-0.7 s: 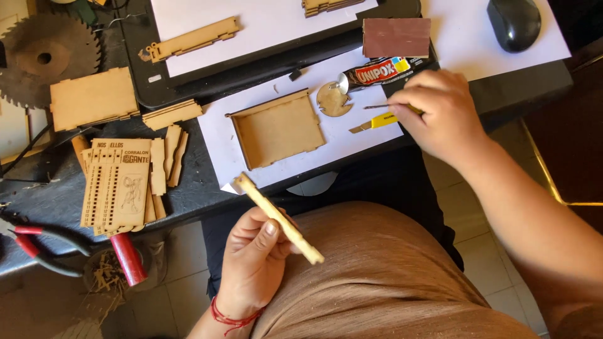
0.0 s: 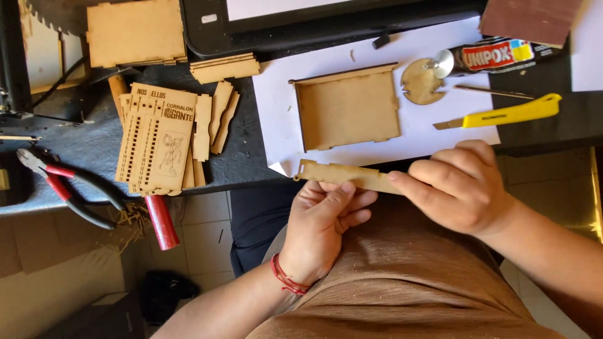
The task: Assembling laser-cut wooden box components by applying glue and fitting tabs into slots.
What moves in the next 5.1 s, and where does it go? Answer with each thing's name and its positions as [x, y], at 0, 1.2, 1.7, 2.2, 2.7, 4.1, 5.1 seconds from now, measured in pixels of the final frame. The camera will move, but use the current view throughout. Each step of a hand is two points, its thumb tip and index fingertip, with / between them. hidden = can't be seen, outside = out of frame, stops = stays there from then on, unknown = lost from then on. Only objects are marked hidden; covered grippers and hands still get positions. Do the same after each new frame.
long notched wooden side strip: [351, 177] [359, 151] [362, 166] [385, 170] [384, 177] [357, 151] [354, 133]
left hand: [350, 186]/[346, 187] [322, 194]/[319, 186] [311, 170]/[300, 165] [303, 141]/[306, 141] [299, 168]/[307, 175] [321, 154]/[304, 115] [319, 140]/[308, 117]
right hand: [395, 170]/[392, 174] [406, 149]/[404, 154] [405, 163]/[412, 162] [431, 154]/[443, 152] [433, 166]/[439, 156] [402, 153]/[402, 150] [399, 136]/[395, 137]

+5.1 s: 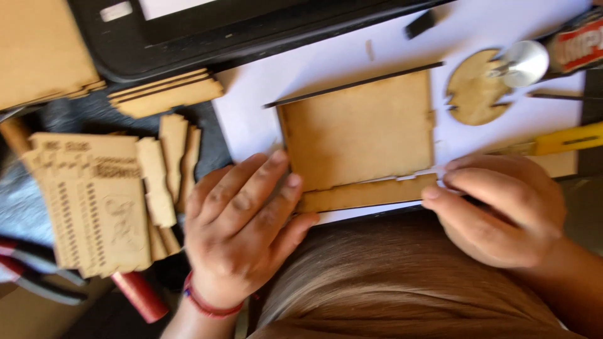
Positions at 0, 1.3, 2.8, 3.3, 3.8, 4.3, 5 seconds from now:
long notched wooden side strip: [367, 194] [367, 190] [373, 191] [364, 185] [341, 216] [294, 240] [280, 226]
partly assembled wooden box: [358, 130] [358, 130] [358, 130] [358, 130] [347, 135] [308, 201] [292, 194]
left hand: [319, 214]/[299, 182] [322, 210]/[296, 186] [297, 179]/[299, 180] [297, 193]/[293, 179] [283, 205]/[299, 201] [251, 234]/[267, 236] [261, 256]/[260, 195]
right hand: [431, 185]/[426, 190] [437, 175]/[430, 179] [450, 180]/[444, 184] [419, 167]/[429, 159] [346, 193]/[342, 200] [300, 272]/[265, 222] [265, 242]/[254, 206]

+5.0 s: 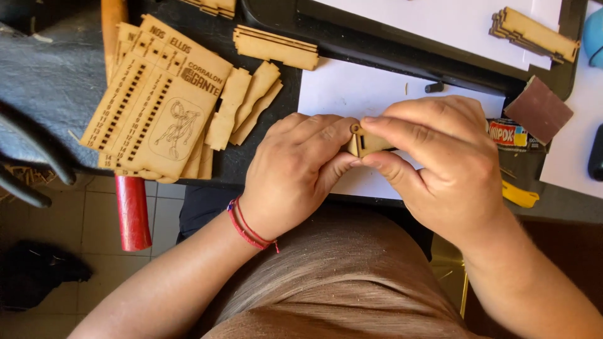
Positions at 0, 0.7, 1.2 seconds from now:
long notched wooden side strip: [379, 142] [378, 139] [395, 138]
partly assembled wooden box: [354, 146] [353, 144] [379, 141]
right hand: [356, 156]/[367, 124] [351, 154]/[364, 122] [405, 113]/[379, 73]

